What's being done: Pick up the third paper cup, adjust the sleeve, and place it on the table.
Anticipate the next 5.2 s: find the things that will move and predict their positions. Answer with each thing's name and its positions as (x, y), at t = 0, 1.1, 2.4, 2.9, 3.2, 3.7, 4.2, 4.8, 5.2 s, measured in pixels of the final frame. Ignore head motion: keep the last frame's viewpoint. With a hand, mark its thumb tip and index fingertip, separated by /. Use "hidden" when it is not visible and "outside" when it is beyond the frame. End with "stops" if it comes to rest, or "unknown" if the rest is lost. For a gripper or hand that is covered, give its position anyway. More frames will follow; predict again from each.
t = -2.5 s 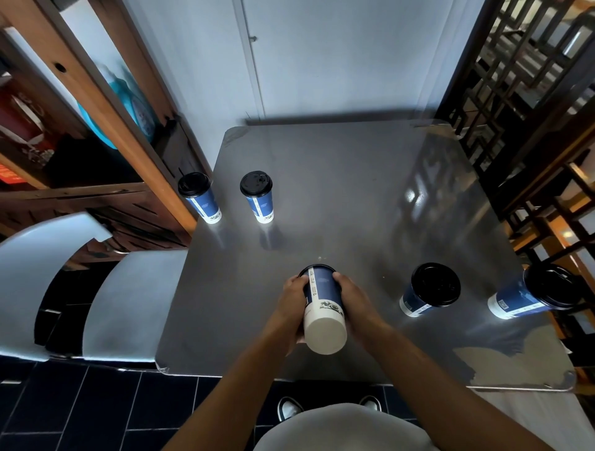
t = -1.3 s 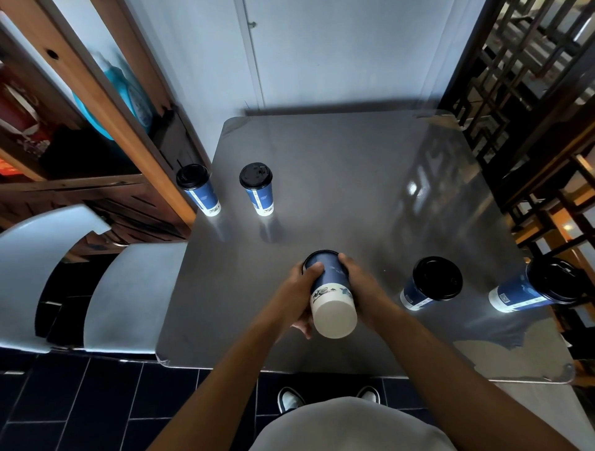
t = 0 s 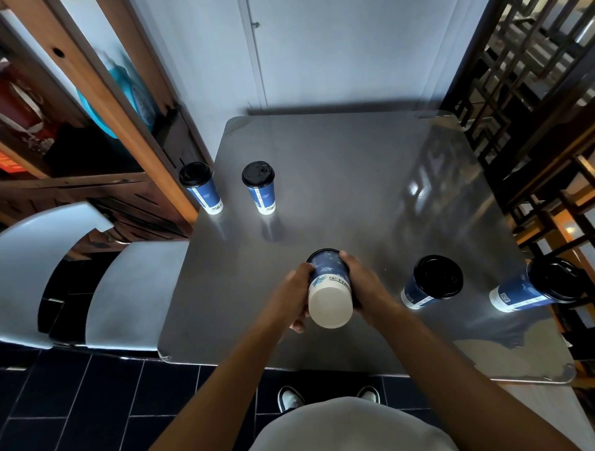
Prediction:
blue paper cup with black lid: (329, 287) (328, 282) (323, 273) (317, 273) (321, 275) (322, 275) (313, 272) (295, 264) (295, 255)
left hand: (309, 266)/(323, 291) (314, 252)/(329, 273) (305, 258)/(320, 283) (311, 252)/(329, 267) (312, 256)/(328, 271) (311, 252)/(323, 264) (300, 250)/(322, 269) (290, 261)/(289, 266) (285, 277)/(283, 254)
right hand: (338, 248)/(327, 266) (342, 242)/(333, 256) (339, 240)/(326, 254) (342, 241)/(326, 244) (343, 241)/(330, 240) (342, 242)/(329, 255) (333, 240)/(321, 249) (309, 274)/(304, 272) (299, 282)/(304, 257)

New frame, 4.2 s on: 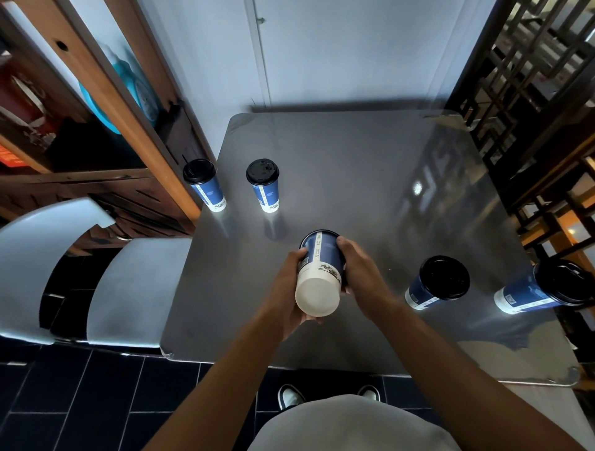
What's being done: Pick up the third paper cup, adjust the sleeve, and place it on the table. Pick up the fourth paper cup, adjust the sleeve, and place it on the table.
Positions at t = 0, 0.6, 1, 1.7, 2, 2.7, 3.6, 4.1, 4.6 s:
blue paper cup with black lid: (320, 272) (301, 263) (301, 254) (318, 198) (328, 177) (327, 177) stops
blue paper cup with black lid: (436, 283) (436, 283) (436, 283) (436, 283) (436, 283) (436, 283) (436, 283) (440, 281) (435, 302)
left hand: (306, 249)/(327, 268) (295, 260)/(294, 265) (290, 276)/(288, 253) (313, 223)/(307, 209) (322, 199)/(317, 186) (318, 205)/(315, 192) (360, 263)/(368, 253) (429, 300)/(430, 253) (451, 283)/(438, 254)
right hand: (339, 240)/(327, 249) (315, 273)/(310, 271) (305, 281)/(310, 257) (320, 221)/(327, 203) (328, 198)/(335, 185) (331, 200)/(334, 186) (414, 248)/(417, 235) (465, 294)/(463, 264) (469, 283)/(456, 260)

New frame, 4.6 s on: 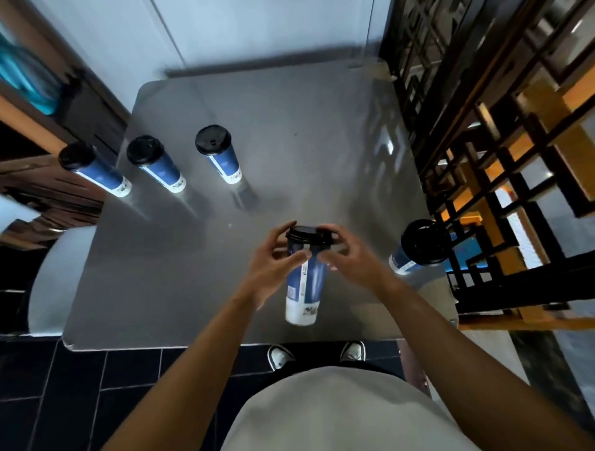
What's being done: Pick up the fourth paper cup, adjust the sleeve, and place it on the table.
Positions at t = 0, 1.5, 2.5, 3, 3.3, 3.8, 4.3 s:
blue paper cup with black lid: (306, 274) (296, 270) (283, 259) (292, 257) (296, 260) (293, 252) (287, 249)
left hand: (309, 256)/(300, 227) (300, 283)/(282, 248) (271, 225)/(280, 234) (275, 228)/(294, 238) (280, 226)/(276, 241) (271, 225)/(290, 256) (272, 222)/(290, 242)
right hand: (320, 255)/(316, 232) (294, 225)/(281, 235) (295, 226)/(287, 218) (294, 226)/(290, 227) (293, 225)/(291, 226) (296, 222)/(282, 235) (294, 214)/(286, 224)

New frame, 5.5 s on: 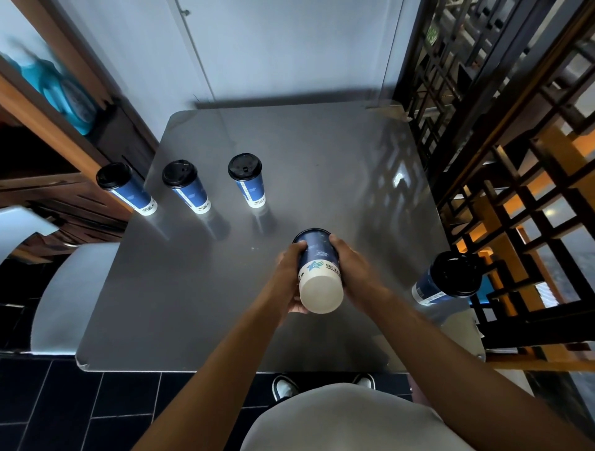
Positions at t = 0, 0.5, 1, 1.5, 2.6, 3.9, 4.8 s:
left hand: (316, 240)/(314, 258) (308, 241)/(314, 255) (311, 242)/(320, 259) (299, 245)/(318, 262) (298, 245)/(316, 264) (309, 242)/(319, 265) (295, 243)/(318, 261)

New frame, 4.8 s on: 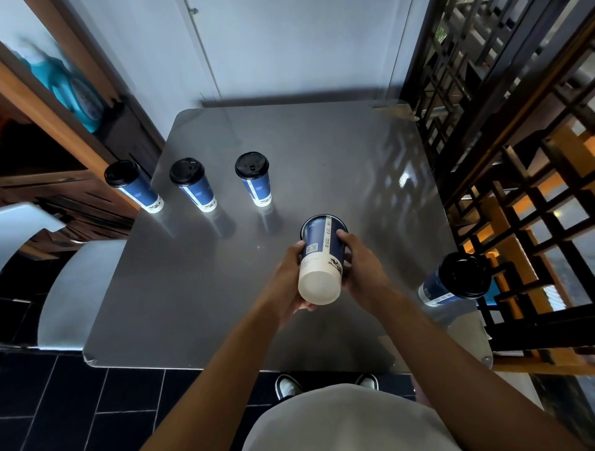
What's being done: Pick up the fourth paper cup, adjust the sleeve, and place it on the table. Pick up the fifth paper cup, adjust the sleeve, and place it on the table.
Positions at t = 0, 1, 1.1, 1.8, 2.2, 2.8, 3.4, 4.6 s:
blue paper cup with black lid: (322, 259) (317, 272) (317, 269) (330, 207) (328, 169) (327, 167) (328, 172) (328, 172)
blue paper cup with black lid: (455, 280) (455, 280) (455, 280) (455, 280) (455, 280) (455, 280) (455, 280) (432, 286)
left hand: (303, 242)/(326, 261) (309, 297)/(304, 267) (305, 294)/(302, 268) (322, 228)/(314, 214) (320, 195)/(321, 174) (320, 194)/(314, 176) (332, 245)/(339, 232) (439, 274)/(427, 242)
right hand: (336, 235)/(329, 239) (322, 302)/(328, 270) (322, 304)/(328, 271) (330, 232)/(334, 215) (331, 193)/(335, 176) (333, 198)/(341, 173) (373, 221)/(385, 198) (451, 268)/(449, 242)

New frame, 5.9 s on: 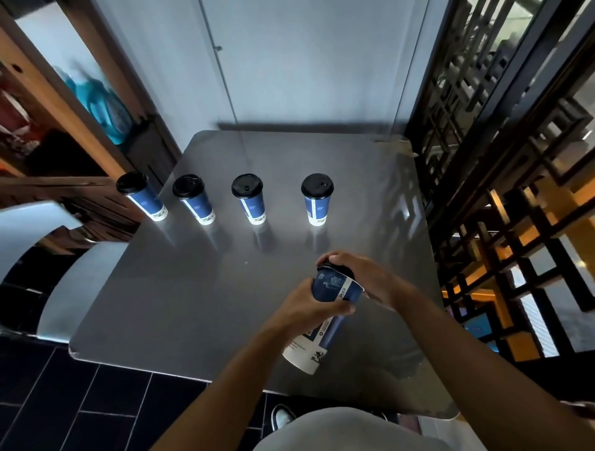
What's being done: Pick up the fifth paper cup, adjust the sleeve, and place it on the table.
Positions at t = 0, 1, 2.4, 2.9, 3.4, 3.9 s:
blue paper cup with black lid: (324, 317) (324, 325) (331, 293) (330, 288) (333, 276) (332, 277)
left hand: (352, 308)/(338, 291) (353, 309)/(341, 298) (312, 261)/(312, 251) (307, 259)/(313, 257) (328, 253)/(323, 267) (315, 254)/(320, 271)
right hand: (331, 258)/(318, 268) (334, 267)/(314, 271) (345, 265)/(330, 267) (348, 264)/(331, 270) (351, 255)/(327, 265) (341, 247)/(327, 257)

